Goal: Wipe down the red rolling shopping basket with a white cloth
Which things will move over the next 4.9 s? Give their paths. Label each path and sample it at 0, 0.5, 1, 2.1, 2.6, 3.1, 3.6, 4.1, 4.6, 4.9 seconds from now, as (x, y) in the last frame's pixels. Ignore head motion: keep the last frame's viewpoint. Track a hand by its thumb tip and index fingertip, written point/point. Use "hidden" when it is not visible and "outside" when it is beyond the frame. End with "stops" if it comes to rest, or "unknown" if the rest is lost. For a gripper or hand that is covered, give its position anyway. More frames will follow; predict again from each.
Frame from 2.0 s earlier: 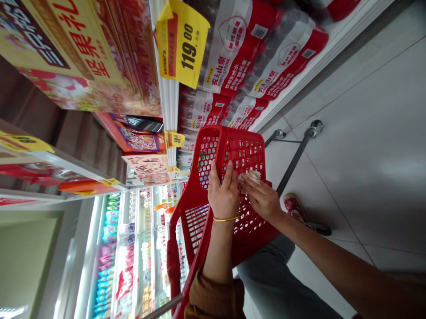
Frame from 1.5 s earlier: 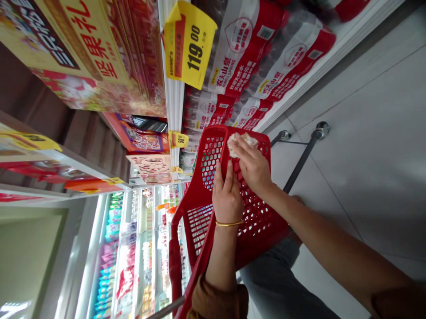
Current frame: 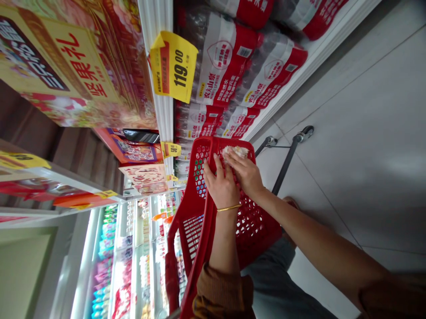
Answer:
red rolling shopping basket: (213, 213) (212, 214) (212, 213) (211, 211) (209, 212) (207, 215) (206, 217) (204, 220) (196, 225) (196, 236)
white cloth: (234, 153) (245, 172) (252, 155) (228, 143) (229, 149) (225, 170) (214, 159) (215, 177) stops
left hand: (229, 170)/(229, 160) (231, 173)/(231, 164) (232, 174)/(235, 164) (228, 170)/(222, 155) (221, 189)/(210, 170) (221, 188)/(211, 169) (216, 216)/(209, 197) (216, 218)/(211, 197) (218, 224)/(211, 204) (217, 252)/(203, 233)
right hand: (232, 167)/(223, 153) (252, 175)/(240, 167) (254, 168)/(246, 154) (236, 150)/(223, 138) (231, 161)/(218, 146) (222, 187)/(210, 178) (223, 171)/(203, 162) (220, 189)/(201, 182) (214, 185)/(203, 186) (218, 184)/(209, 186)

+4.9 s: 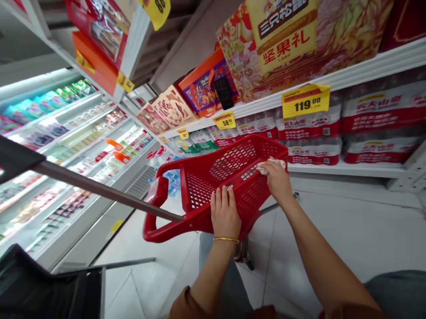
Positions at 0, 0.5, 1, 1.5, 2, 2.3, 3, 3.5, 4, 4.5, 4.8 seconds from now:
red rolling shopping basket: (223, 184) (218, 184) (214, 184) (207, 192) (206, 193) (198, 195) (196, 195) (198, 194) (203, 196) (214, 192) (215, 190)
white cloth: (269, 166) (252, 179) (244, 186) (233, 193) (219, 203) (213, 204) (212, 202) (223, 196) (224, 201) (228, 205) (234, 201)
left hand: (231, 205)/(231, 187) (232, 203)/(232, 188) (230, 206)/(230, 190) (214, 214)/(213, 199) (214, 213)/(213, 199) (205, 223)/(203, 205) (201, 226)/(197, 208) (202, 223)/(199, 206) (207, 219)/(201, 204) (221, 209)/(220, 198) (222, 207)/(221, 201)
right hand: (268, 171)/(258, 167) (256, 186)/(245, 179) (249, 191)/(238, 185) (238, 197)/(228, 192) (223, 204)/(214, 199) (218, 207)/(207, 201) (219, 209)/(203, 198) (229, 201)/(215, 192) (229, 205)/(216, 195) (233, 210)/(221, 197) (239, 207)/(228, 196)

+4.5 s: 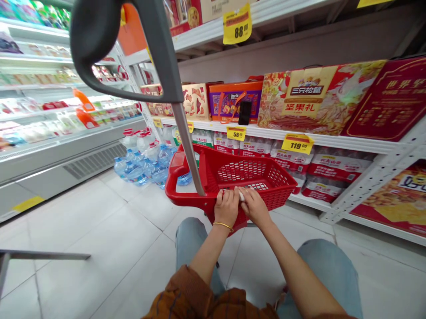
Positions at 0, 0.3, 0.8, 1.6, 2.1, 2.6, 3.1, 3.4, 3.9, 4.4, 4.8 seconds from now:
red rolling shopping basket: (233, 183) (234, 181) (235, 183) (228, 186) (227, 185) (225, 186) (221, 187) (220, 187) (221, 187) (217, 189) (217, 188)
white cloth: (242, 196) (246, 194) (248, 195) (242, 199) (249, 201) (256, 203) (247, 205) (247, 206) (255, 207) (266, 212) (262, 213)
left hand: (237, 197)/(237, 188) (238, 196)/(236, 191) (233, 196)/(232, 192) (237, 200)/(238, 193) (238, 202)/(239, 195) (235, 201)/(236, 198) (241, 205)/(244, 196) (243, 205)/(244, 200) (242, 205)/(242, 201) (237, 205)/(238, 203) (247, 210)/(249, 201)
right hand: (244, 200)/(238, 187) (248, 200)/(242, 189) (252, 201)/(245, 189) (247, 202)/(239, 194) (251, 204)/(245, 195) (259, 205)/(252, 195) (248, 207)/(244, 197) (250, 207)/(244, 198) (257, 209)/(250, 200) (271, 214)/(262, 204) (267, 217)/(258, 205)

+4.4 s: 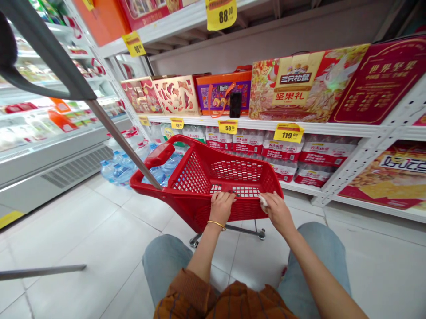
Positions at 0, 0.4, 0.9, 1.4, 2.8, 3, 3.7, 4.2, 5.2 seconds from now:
white cloth: (263, 202) (259, 204) (257, 210) (259, 212) (264, 225) (267, 224) (268, 223) (262, 229) (262, 225)
left hand: (234, 199)/(235, 196) (245, 202)/(246, 194) (251, 207)/(249, 205) (251, 208)/(248, 207) (257, 218)/(256, 211) (260, 217)/(258, 218) (258, 218)/(255, 220) (252, 223)/(249, 224) (259, 229)/(254, 230)
right hand: (267, 204)/(258, 195) (264, 207)/(255, 196) (262, 213)/(252, 202) (264, 214)/(255, 204) (267, 227)/(257, 214) (270, 224)/(259, 214) (269, 224)/(258, 216) (262, 230)/(254, 222) (263, 225)/(254, 218)

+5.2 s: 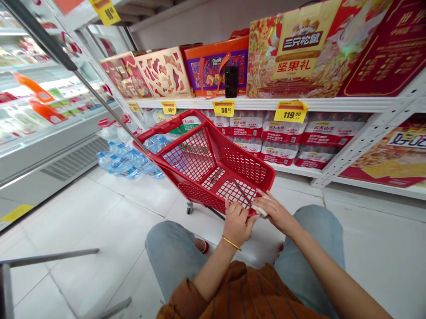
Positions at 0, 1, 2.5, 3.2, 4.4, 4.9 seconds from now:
red rolling shopping basket: (210, 168) (211, 172) (216, 174) (214, 172) (219, 165) (229, 166)
white cloth: (260, 210) (261, 208) (264, 207) (261, 213) (269, 194) (262, 195)
left hand: (256, 215)/(251, 215) (257, 215)/(255, 204) (260, 214)/(254, 202) (252, 218)/(249, 211) (247, 211)/(260, 197) (243, 208)/(257, 197)
right hand: (261, 210)/(252, 204) (261, 209)/(254, 202) (267, 207)/(257, 199) (266, 211)/(252, 207) (267, 200)/(272, 187) (261, 200)/(265, 188)

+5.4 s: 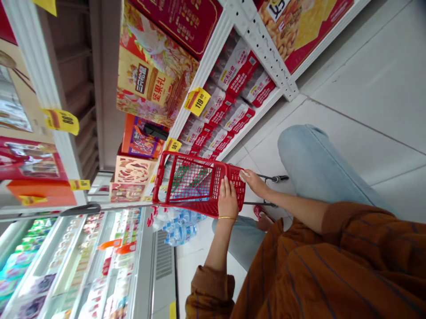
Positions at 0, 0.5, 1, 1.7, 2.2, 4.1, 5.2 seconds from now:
red rolling shopping basket: (201, 184) (204, 182) (206, 181) (207, 175) (206, 176) (203, 180) (206, 177)
white cloth: (243, 175) (234, 172) (243, 175) (240, 169) (248, 171) (237, 183) (233, 197)
left hand: (231, 195)/(231, 181) (231, 196)/(233, 181) (231, 196)/(234, 185) (231, 194)/(235, 187) (233, 192)/(238, 187) (232, 196)/(236, 193) (227, 205)/(232, 200)
right hand: (244, 178)/(238, 173) (233, 181)/(228, 171) (241, 180)/(237, 173) (238, 170)/(234, 167) (246, 172)/(248, 164) (239, 188)/(235, 178) (234, 200)/(231, 189)

